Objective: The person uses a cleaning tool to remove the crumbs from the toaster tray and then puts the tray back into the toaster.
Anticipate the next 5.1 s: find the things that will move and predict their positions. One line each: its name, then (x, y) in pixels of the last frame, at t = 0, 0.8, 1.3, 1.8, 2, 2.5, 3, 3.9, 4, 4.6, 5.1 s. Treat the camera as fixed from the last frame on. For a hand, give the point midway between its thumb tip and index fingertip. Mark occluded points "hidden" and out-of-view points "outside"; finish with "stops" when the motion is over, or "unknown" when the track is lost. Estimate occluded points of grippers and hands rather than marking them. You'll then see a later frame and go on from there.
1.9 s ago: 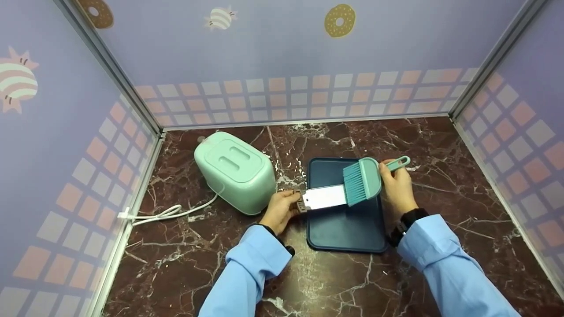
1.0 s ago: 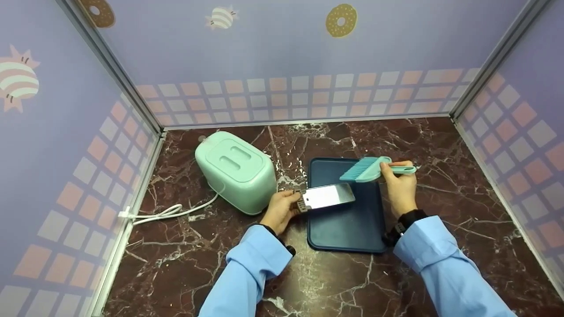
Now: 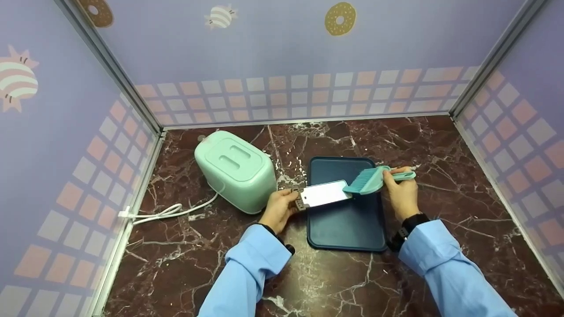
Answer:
teal hand brush: (374, 180) (376, 184) (380, 183) (384, 178) (387, 174) (373, 163) (348, 165) (343, 172) (346, 172) (366, 171) (374, 170)
right hand: (383, 168) (385, 170) (390, 169) (395, 163) (399, 159) (383, 151) (356, 152) (348, 159) (352, 159) (373, 158) (381, 158)

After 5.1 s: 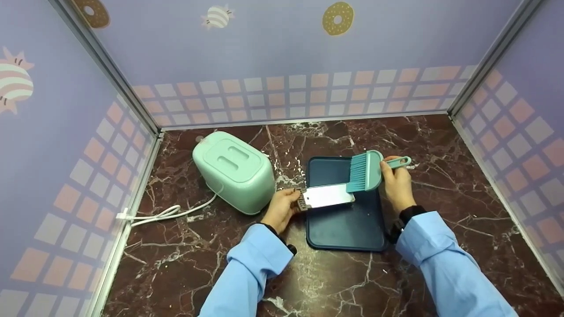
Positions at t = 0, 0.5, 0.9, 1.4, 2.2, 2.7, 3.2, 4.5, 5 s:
teal hand brush: (373, 170) (376, 165) (368, 162) (336, 169) (338, 176) (360, 175) (377, 174) (374, 166) (338, 175)
right hand: (380, 157) (384, 154) (377, 150) (343, 157) (345, 162) (367, 161) (385, 160) (383, 153) (347, 160)

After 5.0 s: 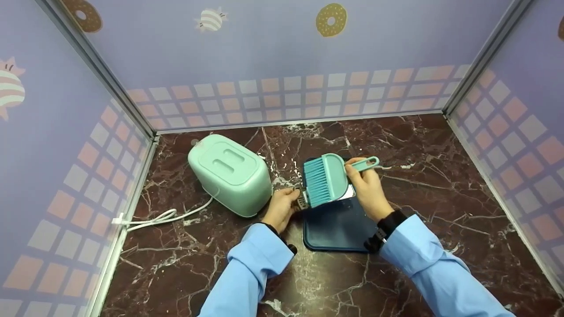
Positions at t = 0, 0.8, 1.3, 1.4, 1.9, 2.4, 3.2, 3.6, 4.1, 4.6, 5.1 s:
metal toaster crumb tray: (330, 196) (309, 196) (321, 193) stops
teal hand brush: (334, 176) (336, 185) (355, 183) (357, 183) (366, 182) (370, 180) (368, 167) (368, 169) (367, 174) (369, 181) (371, 185)
right hand: (342, 161) (342, 168) (361, 167) (364, 167) (373, 166) (376, 165) (377, 159) (374, 161) (374, 165) (377, 169) (380, 170)

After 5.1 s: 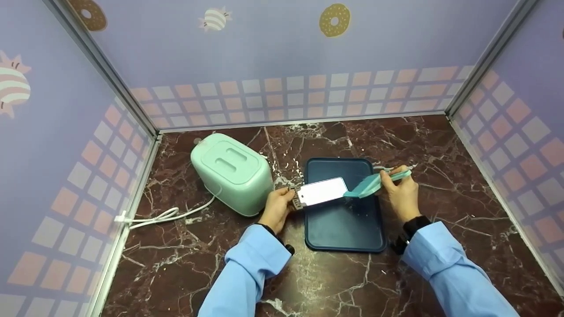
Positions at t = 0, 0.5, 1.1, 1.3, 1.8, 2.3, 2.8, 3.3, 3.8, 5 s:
teal hand brush: (373, 185) (372, 185) (374, 186) (374, 186) (376, 182) (377, 177) (376, 171) (362, 163) (338, 169) (358, 173)
right hand: (382, 170) (381, 171) (385, 172) (385, 172) (386, 170) (388, 166) (385, 162) (370, 155) (345, 158) (364, 160)

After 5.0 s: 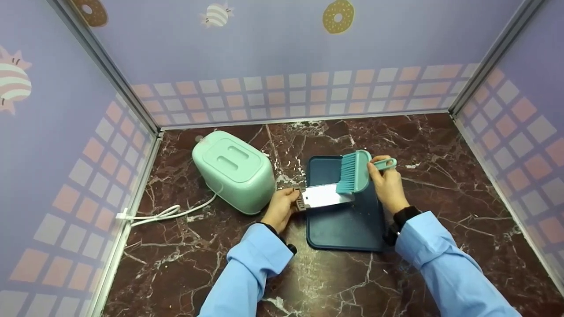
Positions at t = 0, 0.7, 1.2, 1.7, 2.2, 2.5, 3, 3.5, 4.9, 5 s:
teal hand brush: (360, 172) (375, 168) (371, 161) (344, 164) (328, 176) (331, 177) (346, 175) (362, 172) (346, 172) (339, 175)
right hand: (367, 159) (382, 156) (379, 150) (351, 152) (335, 162) (337, 164) (352, 160) (368, 157) (353, 159) (348, 162)

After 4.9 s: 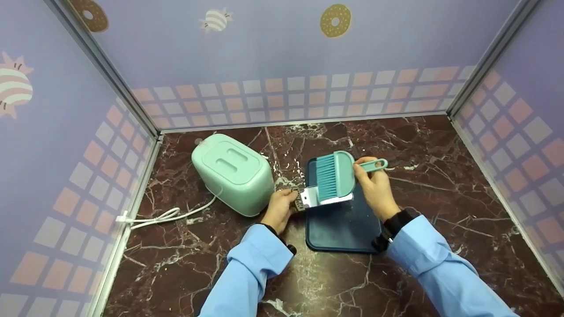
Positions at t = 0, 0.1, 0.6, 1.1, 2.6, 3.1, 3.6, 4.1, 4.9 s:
metal toaster crumb tray: (324, 197) (325, 197) (325, 197) (313, 196) (318, 192) stops
teal hand brush: (344, 173) (337, 177) (326, 187) (340, 187) (371, 172) (367, 167) (366, 173) (368, 181) (370, 182)
right hand: (351, 161) (345, 163) (332, 174) (344, 172) (379, 159) (372, 161) (371, 164) (374, 169) (379, 169)

